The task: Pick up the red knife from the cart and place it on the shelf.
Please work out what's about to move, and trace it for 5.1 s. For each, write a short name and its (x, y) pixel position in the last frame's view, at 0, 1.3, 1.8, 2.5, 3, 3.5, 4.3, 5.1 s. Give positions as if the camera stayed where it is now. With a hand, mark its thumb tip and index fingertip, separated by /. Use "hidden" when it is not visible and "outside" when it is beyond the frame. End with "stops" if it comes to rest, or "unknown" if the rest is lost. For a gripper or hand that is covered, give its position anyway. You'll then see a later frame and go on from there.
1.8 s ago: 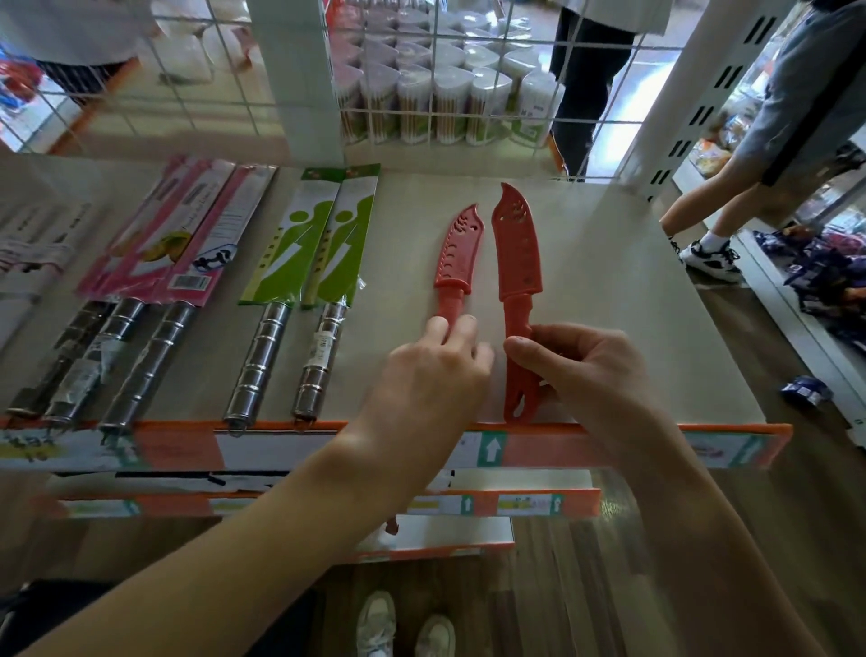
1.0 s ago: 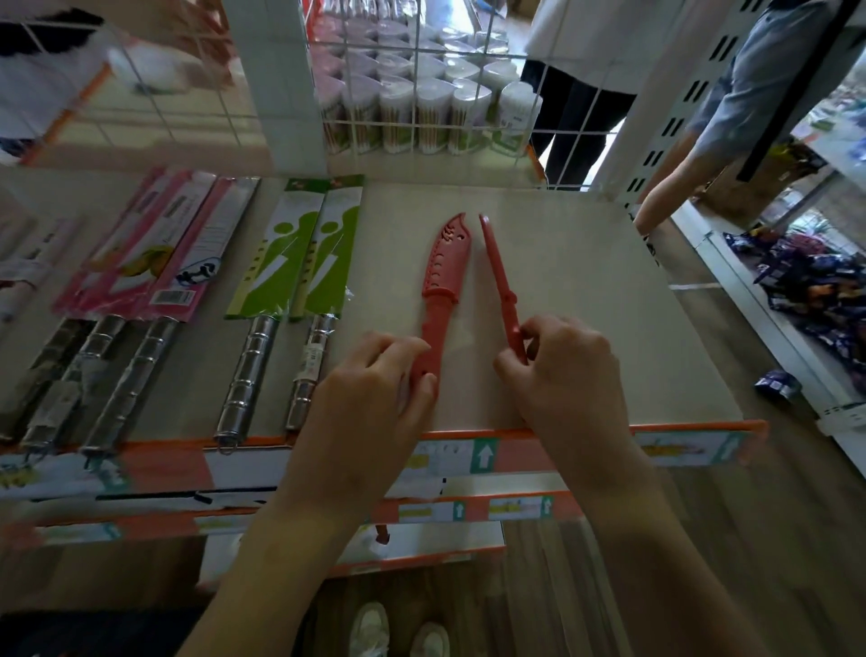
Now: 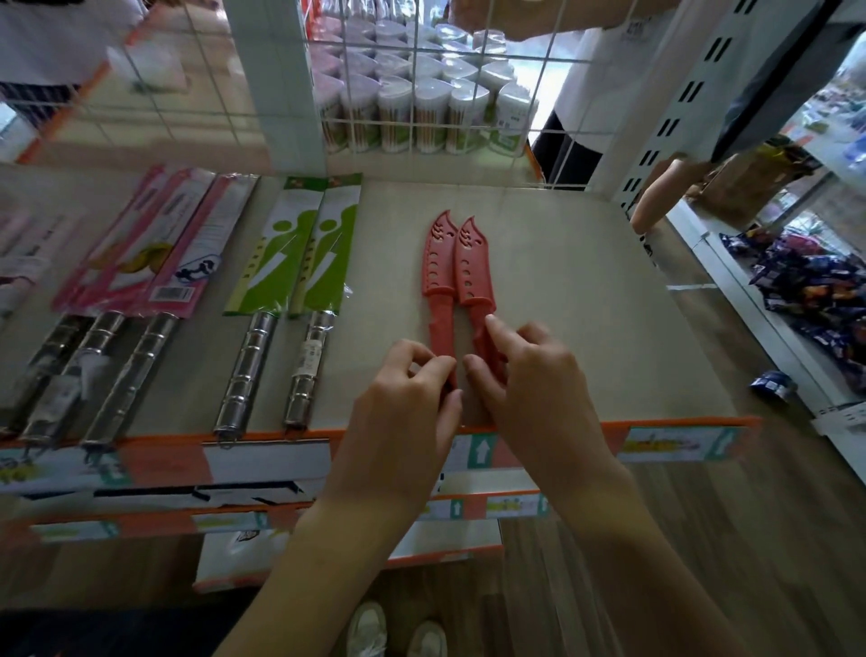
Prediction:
left hand: (456, 408)/(451, 381) (337, 491)/(322, 428) outside outside outside outside outside outside
right hand: (465, 340)/(484, 286) (422, 463)/(424, 416) outside outside outside outside outside outside

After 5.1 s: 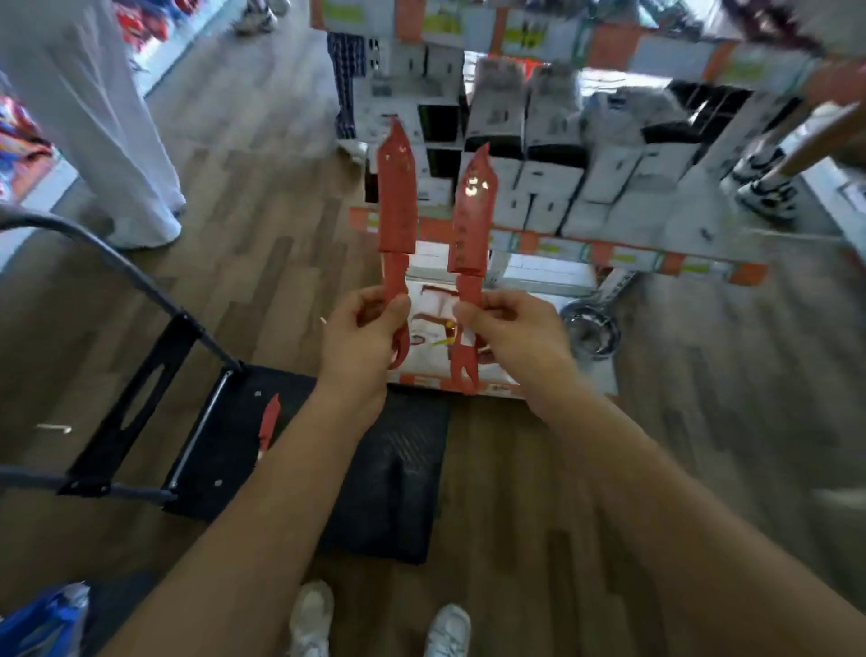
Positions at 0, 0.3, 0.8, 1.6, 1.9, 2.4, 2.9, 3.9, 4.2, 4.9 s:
red sheathed knife: (470, 271) (612, 237) (760, 148) outside (819, 8) (818, 12) outside stops
red sheathed knife: (396, 252) (520, 211) (654, 108) outside outside outside outside outside (861, 10) outside
left hand: (405, 294)/(403, 287) (540, 264)/(539, 254) (668, 159)/(663, 146) outside outside outside outside outside outside/(857, 60) outside/(794, 65)
right hand: (448, 301)/(456, 308) (595, 270)/(599, 274) (737, 170)/(752, 179) (857, 14)/outside (815, 13)/(805, 36) (806, 21)/(802, 44) outside outside (826, 15)/(826, 21) outside

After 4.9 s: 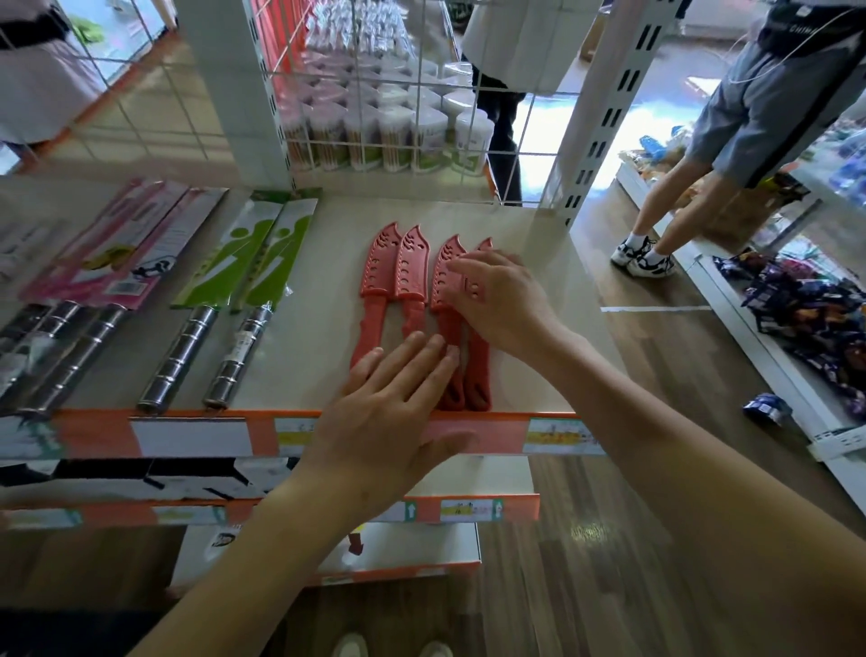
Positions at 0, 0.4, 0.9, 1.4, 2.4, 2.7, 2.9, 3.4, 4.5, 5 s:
left hand: (474, 404)/(433, 370) (454, 407)/(410, 370) (452, 428)/(434, 332) (490, 459)/(474, 351) (528, 442)/(478, 424) (556, 471)/(518, 355) (551, 465)/(516, 357) (447, 431)/(417, 318) outside unknown
right hand: (442, 281)/(444, 251) (420, 291)/(425, 255) (423, 291)/(425, 252) (448, 280)/(446, 251) (475, 278)/(470, 256) (467, 274)/(464, 244) (468, 274)/(464, 243) (445, 288)/(438, 245) outside unknown

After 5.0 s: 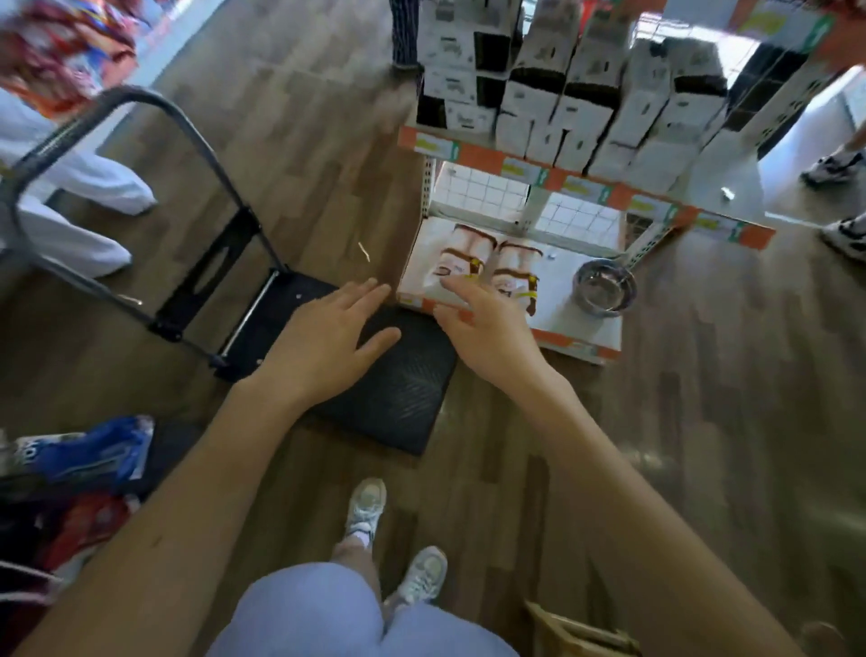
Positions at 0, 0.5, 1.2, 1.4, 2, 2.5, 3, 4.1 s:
red sheathed knife: (739, 8) (739, 8) (303, 333) (304, 334) (314, 318) (382, 256) (552, 232) (781, 163)
left hand: (398, 324)/(388, 275) (252, 311)/(252, 287) (308, 337)/(294, 334) (306, 342)/(294, 338) (310, 324)/(306, 322) (340, 247)/(338, 238) (573, 227)/(565, 203) outside
right hand: (439, 298)/(440, 265) (308, 299)/(319, 281) (338, 337)/(342, 333) (343, 338)/(345, 337) (354, 326)/(358, 323) (377, 238)/(382, 245) (616, 177)/(599, 179) outside

